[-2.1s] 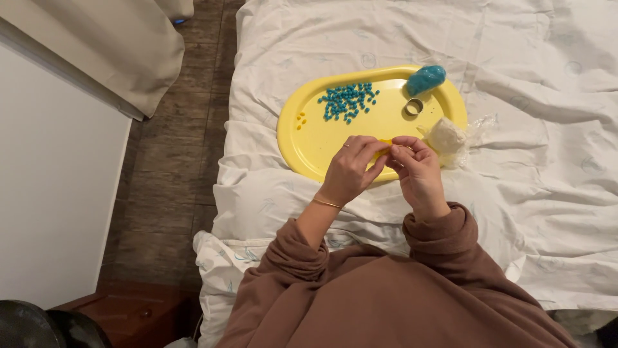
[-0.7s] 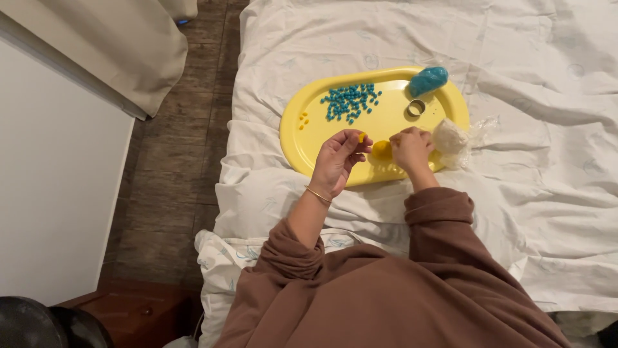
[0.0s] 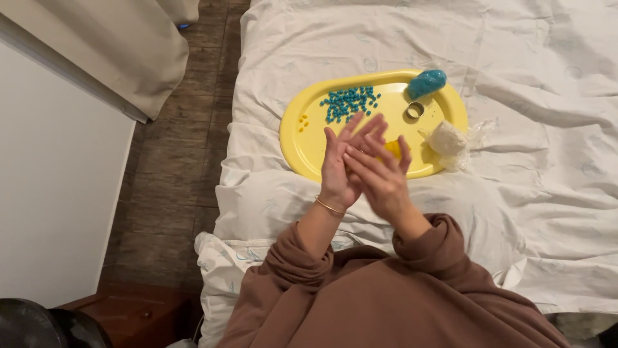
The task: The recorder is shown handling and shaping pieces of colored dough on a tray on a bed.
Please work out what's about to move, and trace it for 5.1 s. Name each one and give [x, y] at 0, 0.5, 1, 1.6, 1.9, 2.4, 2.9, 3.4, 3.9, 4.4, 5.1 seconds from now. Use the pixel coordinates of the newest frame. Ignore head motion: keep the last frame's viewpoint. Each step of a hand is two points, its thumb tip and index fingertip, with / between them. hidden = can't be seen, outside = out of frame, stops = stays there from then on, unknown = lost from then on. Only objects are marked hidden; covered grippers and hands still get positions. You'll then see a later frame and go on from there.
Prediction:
left hand: [327, 127]/[365, 112] [348, 155]/[384, 119] [326, 157]/[371, 122] [325, 154]/[378, 122] [351, 166]/[380, 161] [328, 125]/[319, 126] [292, 93]/[301, 95] [403, 175]/[402, 147] [398, 181]/[397, 156] [352, 127]/[378, 121] [329, 125]/[388, 104]
right hand: [352, 174]/[347, 156] [378, 199]/[389, 122] [347, 238]/[368, 165] [350, 214]/[369, 142] [359, 170]/[371, 115] [422, 124]/[433, 111] [409, 140]/[410, 126] [403, 145]/[405, 138] [410, 145]/[409, 144] [375, 182]/[371, 162] [384, 191]/[395, 173]

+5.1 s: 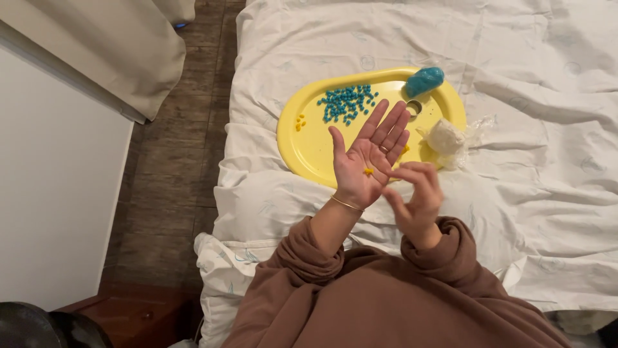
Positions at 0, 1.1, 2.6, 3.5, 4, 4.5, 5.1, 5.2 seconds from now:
large yellow dough lump: [404, 150] [404, 150] [404, 150] [388, 151] [383, 151] [389, 138] stops
left hand: [328, 123]/[388, 101] [353, 147]/[410, 128] [280, 86]/[301, 95] [350, 157]/[351, 160] [343, 148]/[357, 155] [319, 140]/[355, 122] [347, 129]/[360, 111] [344, 128]/[356, 110]
right hand: [384, 189]/[395, 170] [376, 200]/[394, 128] [411, 133]/[416, 124] [405, 148]/[406, 144] [398, 145]/[398, 138] [370, 163]/[363, 145] [356, 184]/[355, 178] [358, 178]/[358, 169]

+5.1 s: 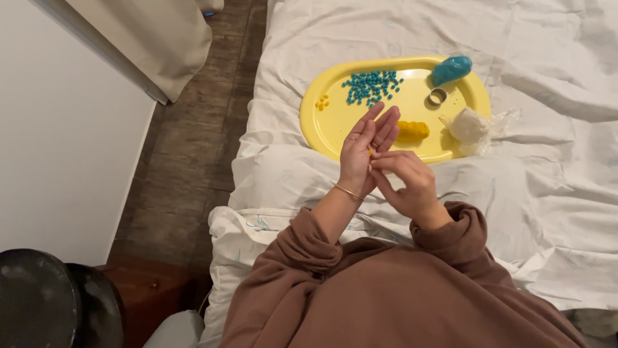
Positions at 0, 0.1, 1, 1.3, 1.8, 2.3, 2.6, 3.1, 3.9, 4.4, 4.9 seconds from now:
left hand: [369, 118]/[382, 103] [365, 118]/[378, 102] [355, 144]/[387, 124] [353, 139]/[389, 121] [367, 139]/[387, 121] [340, 114]/[329, 117] [337, 112]/[327, 111] [406, 168]/[405, 141] [351, 106]/[388, 95] [389, 113]/[411, 98] [387, 120]/[425, 116]
right hand: [375, 170]/[375, 163] [377, 165]/[378, 156] [372, 184]/[372, 130] [365, 186]/[369, 129] [360, 164]/[366, 107] [405, 127]/[411, 112] [417, 141]/[418, 131] [412, 138]/[410, 132] [394, 147]/[392, 125] [395, 132]/[401, 96] [395, 175]/[407, 106]

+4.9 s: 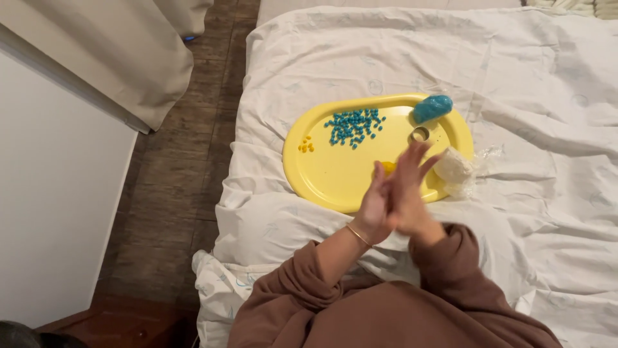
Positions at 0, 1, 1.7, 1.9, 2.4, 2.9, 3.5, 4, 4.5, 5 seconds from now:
left hand: [376, 162]/[416, 153] [387, 192]/[398, 195] [367, 152]/[362, 141] [402, 189]/[397, 161] [396, 191]/[395, 170] [357, 147]/[380, 141] [348, 151]/[389, 128] [352, 192]/[385, 142] [344, 200]/[380, 138] [342, 158]/[395, 155]
right hand: [385, 227]/[396, 150] [409, 145]/[435, 101] [407, 171]/[411, 165] [405, 166]/[407, 158] [405, 165]/[407, 163] [367, 215]/[366, 189] [378, 201]/[383, 147] [381, 227]/[389, 144] [368, 256]/[364, 178] [405, 130]/[415, 84]

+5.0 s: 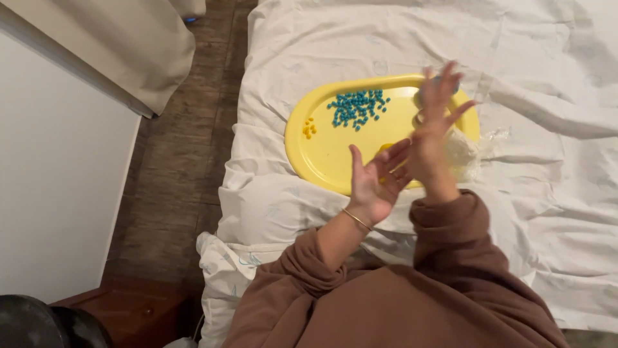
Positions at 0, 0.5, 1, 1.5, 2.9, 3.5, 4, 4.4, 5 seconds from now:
left hand: [350, 146]/[404, 142] [335, 108]/[327, 117] [374, 132]/[368, 119] [400, 180]/[403, 155] [383, 176]/[400, 121] [364, 176]/[396, 131] [370, 169]/[413, 131] [363, 147]/[414, 146] [308, 114]/[315, 115]
right hand: [416, 116]/[428, 68] [410, 148]/[418, 138] [413, 158]/[416, 148] [412, 154]/[414, 152] [393, 207]/[402, 127] [372, 268]/[369, 193] [403, 208]/[411, 139] [435, 125]/[447, 75] [420, 157]/[419, 145]

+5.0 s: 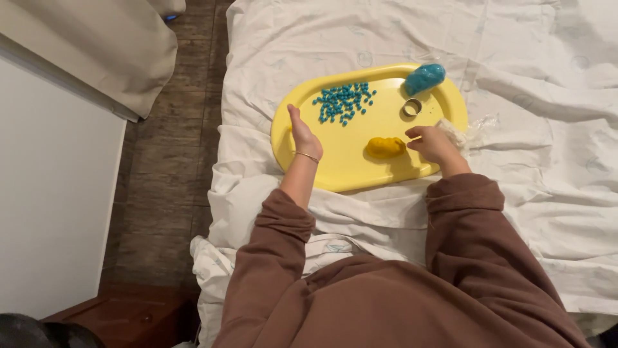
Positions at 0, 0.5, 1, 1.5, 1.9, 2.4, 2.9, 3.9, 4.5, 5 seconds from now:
small yellow dough piece: hidden hidden [409, 139] [363, 161] hidden hidden hidden [379, 168] hidden hidden
left hand: [292, 107]/[301, 108] [394, 176]/[394, 143] [392, 159]/[388, 134] [333, 117]/[375, 100] [348, 132]/[392, 102] [371, 241]/[374, 161] [381, 170]/[415, 142] [327, 132]/[385, 114] [377, 161]/[383, 156] [376, 174]/[377, 165]
right hand: [409, 145]/[408, 133] [399, 148]/[404, 145] [408, 137]/[411, 135] [364, 214]/[365, 174] [376, 184]/[377, 133] [385, 241]/[376, 158] [402, 226]/[411, 138] [388, 170]/[393, 143] [386, 169]/[385, 157] [384, 179]/[383, 170]

